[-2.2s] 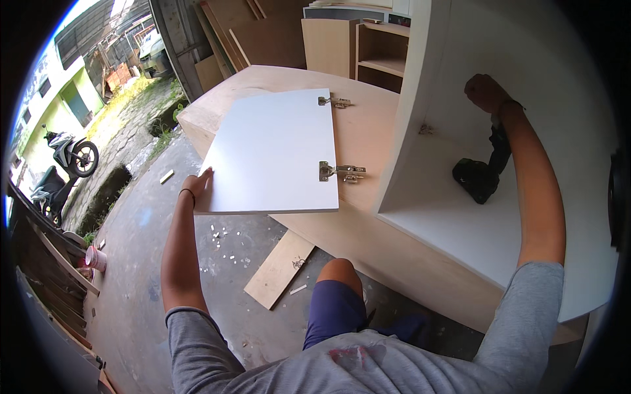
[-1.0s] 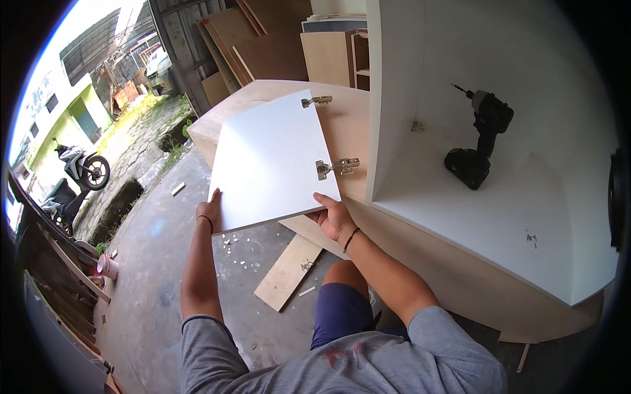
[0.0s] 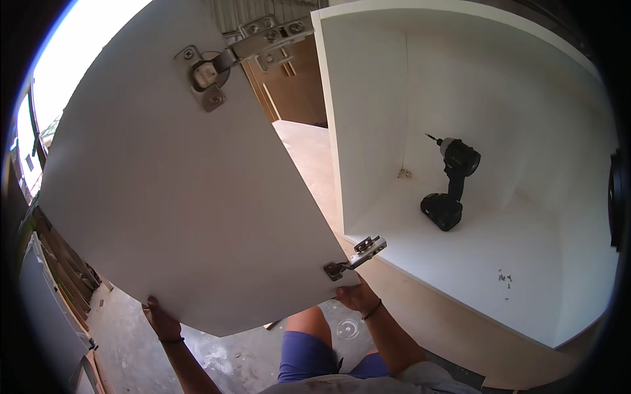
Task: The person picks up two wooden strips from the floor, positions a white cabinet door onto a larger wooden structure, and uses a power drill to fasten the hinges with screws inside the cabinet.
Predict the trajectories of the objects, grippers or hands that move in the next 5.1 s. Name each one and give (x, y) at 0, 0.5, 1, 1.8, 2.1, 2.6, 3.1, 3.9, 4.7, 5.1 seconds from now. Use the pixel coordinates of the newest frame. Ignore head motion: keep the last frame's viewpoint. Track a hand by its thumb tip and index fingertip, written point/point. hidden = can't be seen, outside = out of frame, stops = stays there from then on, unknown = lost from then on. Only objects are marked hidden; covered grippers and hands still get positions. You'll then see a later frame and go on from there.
white cabinet door with hinges: (187, 187) (202, 173) (199, 167) (202, 170) (202, 171) (197, 169) (202, 166) stops
left hand: (149, 301)/(155, 281) (158, 292)/(159, 278) (163, 276)/(163, 263) (173, 283)/(165, 271) (184, 284)/(171, 275) (181, 285)/(170, 276) (183, 282)/(170, 271) (180, 276)/(165, 266) stops
right hand: (339, 284)/(329, 269) (340, 253)/(325, 247) (335, 239)/(320, 239) (328, 242)/(317, 249) (326, 245)/(316, 251) (325, 245)/(317, 252) (326, 242)/(318, 246) stops

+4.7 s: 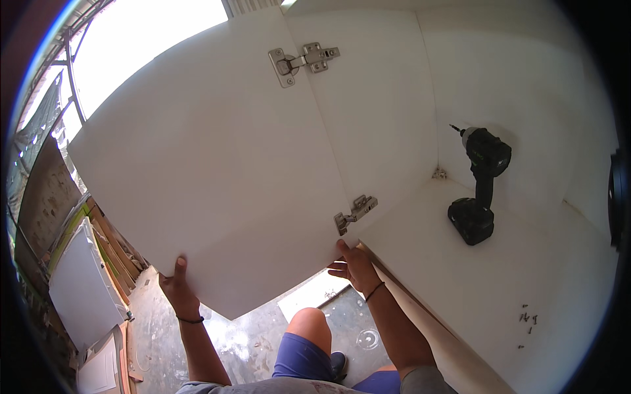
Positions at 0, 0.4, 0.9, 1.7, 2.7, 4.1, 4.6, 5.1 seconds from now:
right hand: (340, 241)/(332, 247) (339, 241)/(334, 247) (341, 242)/(335, 250) (327, 55)/(349, 47) (316, 60)/(340, 52) (318, 61)/(339, 51) (326, 65)/(349, 47) (540, 117)/(549, 100)

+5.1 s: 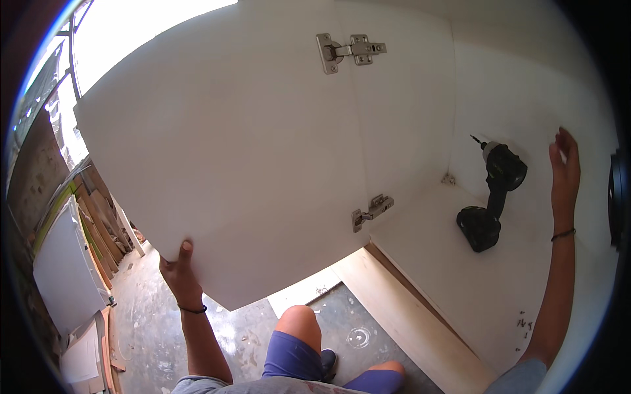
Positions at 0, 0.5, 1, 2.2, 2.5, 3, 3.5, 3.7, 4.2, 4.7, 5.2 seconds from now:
black cordless drill: (496, 195) (491, 195) (491, 173) (445, 87) (442, 88) (443, 91) (440, 94) (439, 93) stops
right hand: (551, 144)/(560, 129) (481, 194)/(487, 180) (483, 161)/(482, 148) (427, 76)/(419, 66) (424, 77)/(418, 68) stops

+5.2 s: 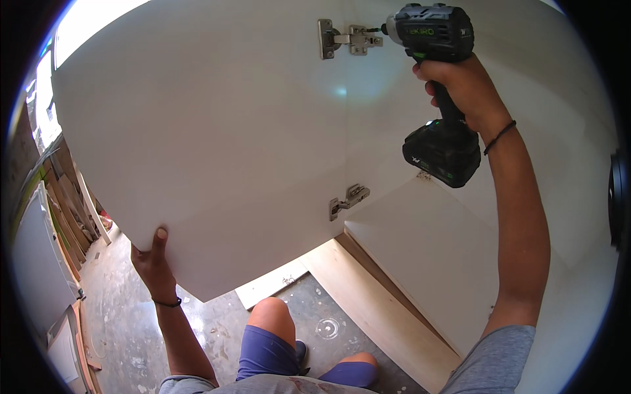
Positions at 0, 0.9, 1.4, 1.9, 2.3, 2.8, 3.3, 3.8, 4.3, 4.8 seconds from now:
right hand: (421, 72)/(418, 65) (423, 76)/(419, 68) (422, 78)/(418, 70) (420, 78)/(417, 71) (418, 78)/(417, 72) (420, 77)/(416, 68) (421, 77)/(418, 70) (419, 77)/(416, 70) (415, 75)/(416, 71) (420, 88)/(419, 81)

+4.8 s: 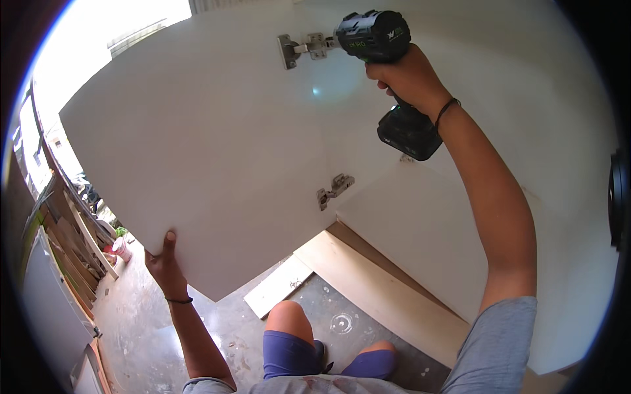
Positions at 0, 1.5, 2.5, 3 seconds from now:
white cabinet door with hinges: (199, 146) (201, 180) (226, 174) (223, 161)
black cordless drill: (394, 82) (471, 203) (465, 199) (465, 199)
white open cabinet box: (456, 167) (456, 167) (475, 195) (491, 191)
left hand: (167, 231)/(162, 222) (169, 238)/(169, 229) (195, 274)/(220, 266) (281, 252)/(294, 254)
right hand: (375, 75)/(375, 69) (467, 193)/(473, 190) (366, 240)/(374, 220) (386, 243)/(386, 231)

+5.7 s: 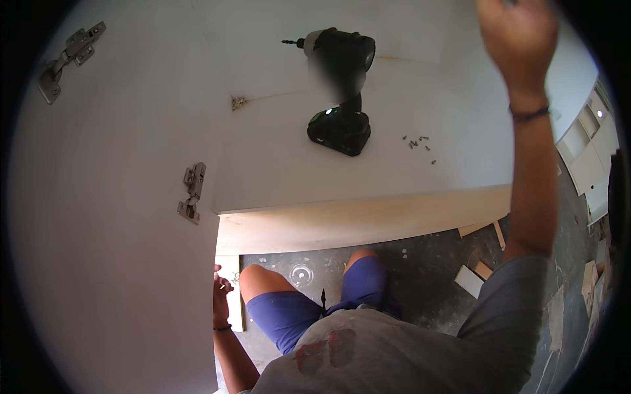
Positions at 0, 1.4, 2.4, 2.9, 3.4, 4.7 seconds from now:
white cabinet door with hinges: (104, 227) (97, 237) (82, 263) (72, 273) (66, 302) (100, 274)
white open cabinet box: (360, 98) (295, 75) stops
left hand: (212, 275)/(212, 265) (228, 217)/(225, 212) (221, 220)/(220, 216) (227, 227)/(229, 227) (224, 236)/(226, 234) (218, 223)/(224, 227)
right hand: outside outside (289, 38)/(295, 40) (296, 23)/(297, 30) (427, 139)/(422, 140) (305, 22)/(296, 20)

